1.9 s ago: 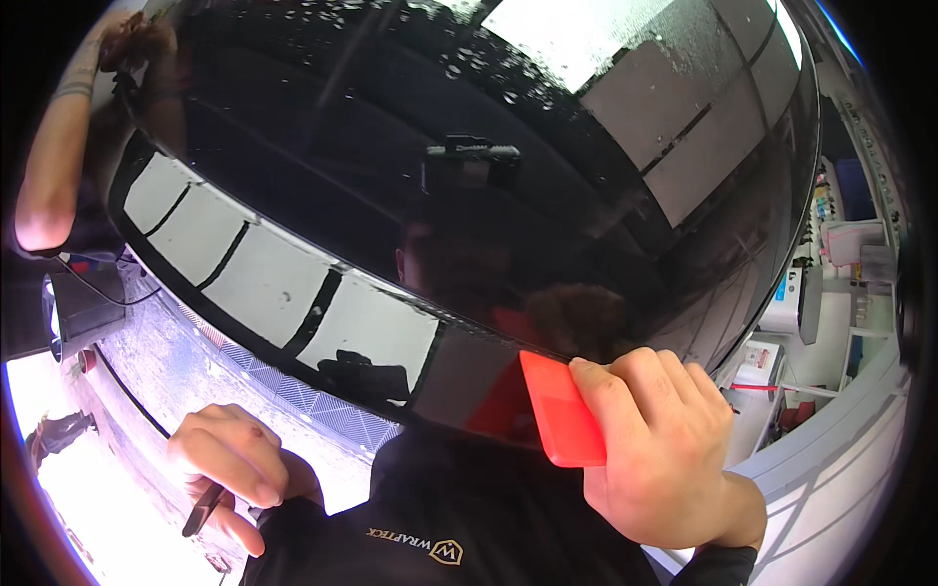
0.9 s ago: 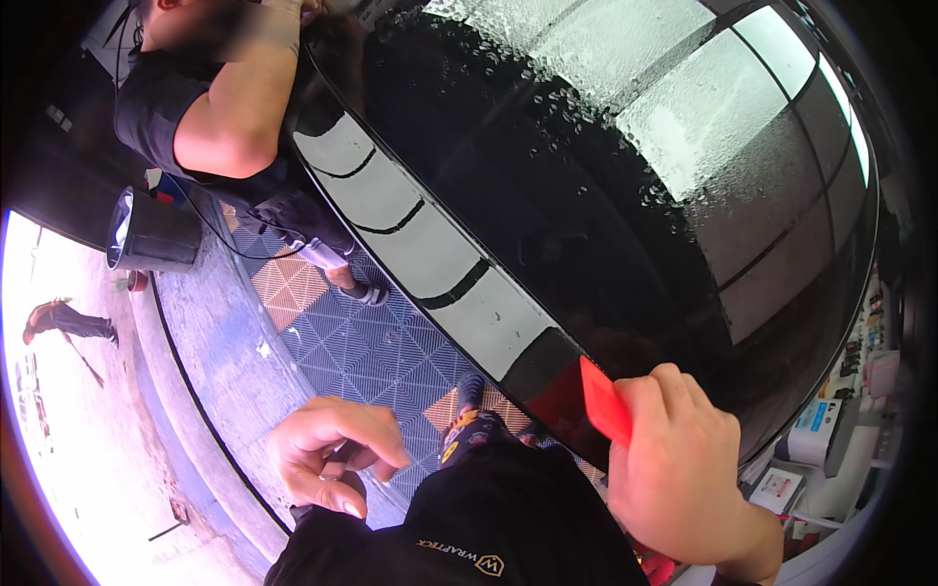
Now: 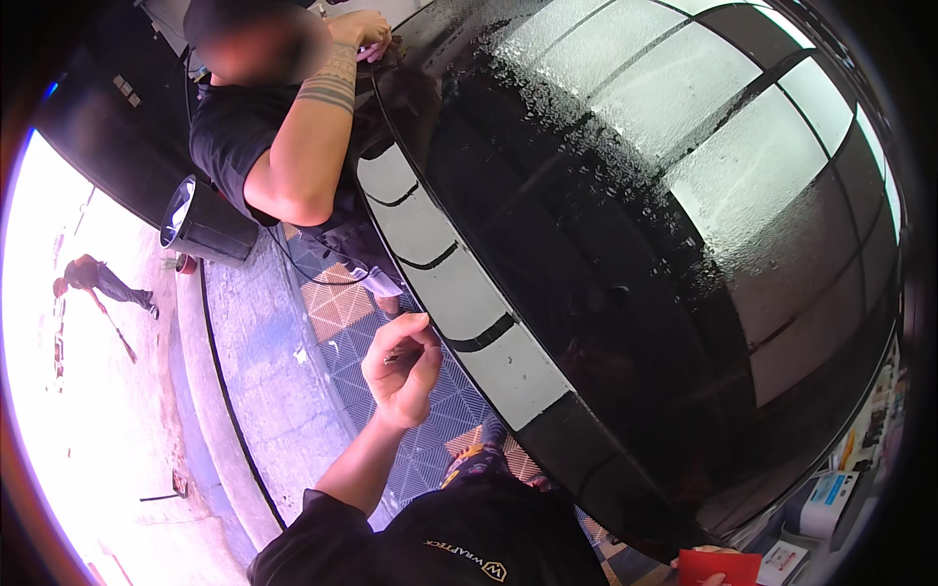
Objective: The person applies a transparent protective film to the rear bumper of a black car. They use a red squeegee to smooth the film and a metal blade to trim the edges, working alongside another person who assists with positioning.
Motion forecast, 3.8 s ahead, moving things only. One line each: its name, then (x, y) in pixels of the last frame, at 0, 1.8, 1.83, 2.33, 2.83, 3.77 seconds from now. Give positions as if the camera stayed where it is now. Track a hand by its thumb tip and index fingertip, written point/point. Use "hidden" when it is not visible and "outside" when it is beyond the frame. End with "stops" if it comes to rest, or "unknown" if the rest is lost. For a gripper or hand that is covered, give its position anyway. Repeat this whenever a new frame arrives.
red squeegee: (718, 567) outside outside outside outside outside
slim metal utility knife: (409, 349) (349, 391) (336, 395) outside outside outside
left hand: (434, 351)/(416, 311) (388, 384)/(355, 327) (376, 388)/(351, 332) outside outside outside/(557, 539)
right hand: (718, 576)/(722, 562) outside outside outside outside outside/(669, 581)

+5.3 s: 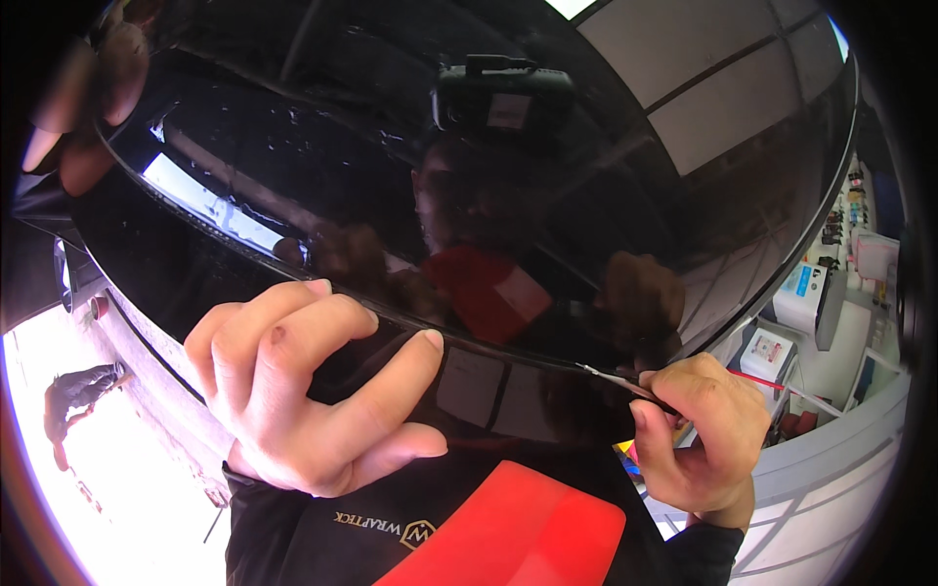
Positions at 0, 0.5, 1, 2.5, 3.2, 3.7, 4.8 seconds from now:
slim metal utility knife: (633, 387) (605, 383) (596, 394) (595, 385) (616, 395) (619, 399) (635, 407)
left hand: (455, 434)/(408, 335) (422, 428)/(382, 328) (425, 408)/(389, 320) (430, 421)/(390, 327) (439, 439)/(387, 335) (430, 446)/(379, 336) (401, 452)/(360, 340)
right hand: (624, 399)/(647, 386) (623, 401)/(637, 378) (628, 410)/(638, 381) (628, 404)/(638, 373) (645, 410)/(660, 382) (648, 415)/(664, 386) (662, 424)/(679, 397)

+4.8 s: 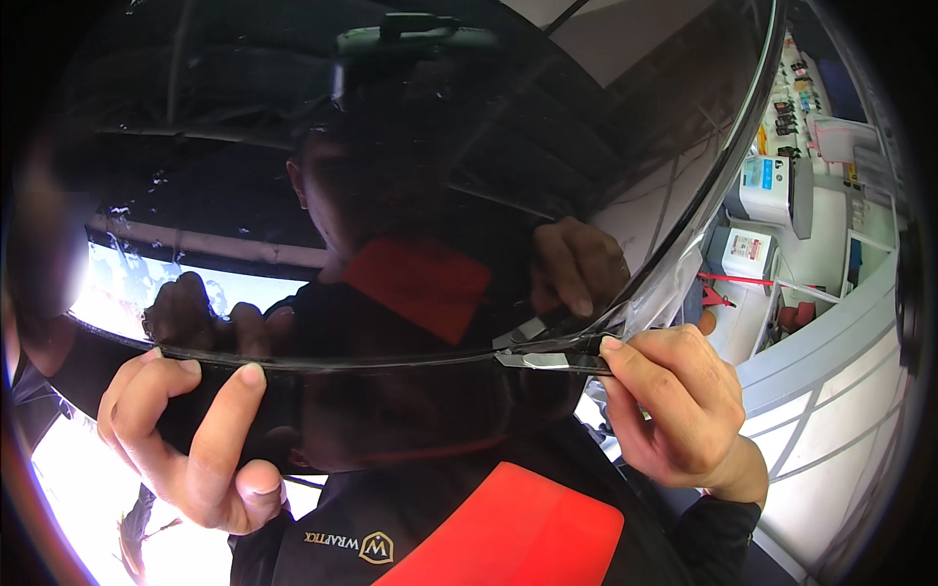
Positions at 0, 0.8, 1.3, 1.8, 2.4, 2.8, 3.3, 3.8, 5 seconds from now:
slim metal utility knife: (566, 362) (582, 361) (597, 358) (617, 354) (631, 351) (636, 348) (624, 337) (622, 336) hidden
clear film offcut: (660, 296) (660, 296) (660, 296) (660, 296) (660, 296) (660, 296) (660, 296) (660, 296) (187, 97)
left hand: (271, 472)/(235, 369) (266, 476)/(231, 371) (260, 470)/(225, 368) (260, 476)/(224, 369) (256, 481)/(220, 370) (253, 476)/(225, 373) (257, 453)/(223, 354) (228, 436)/(203, 352) (298, 292)/(253, 293)
right hand: (610, 372)/(614, 342) (624, 371)/(627, 341) (638, 370)/(641, 342) (653, 368)/(655, 341) (674, 363)/(667, 339) (678, 362)/(675, 336) (689, 364)/(681, 337) (670, 354)/(678, 336) unknown

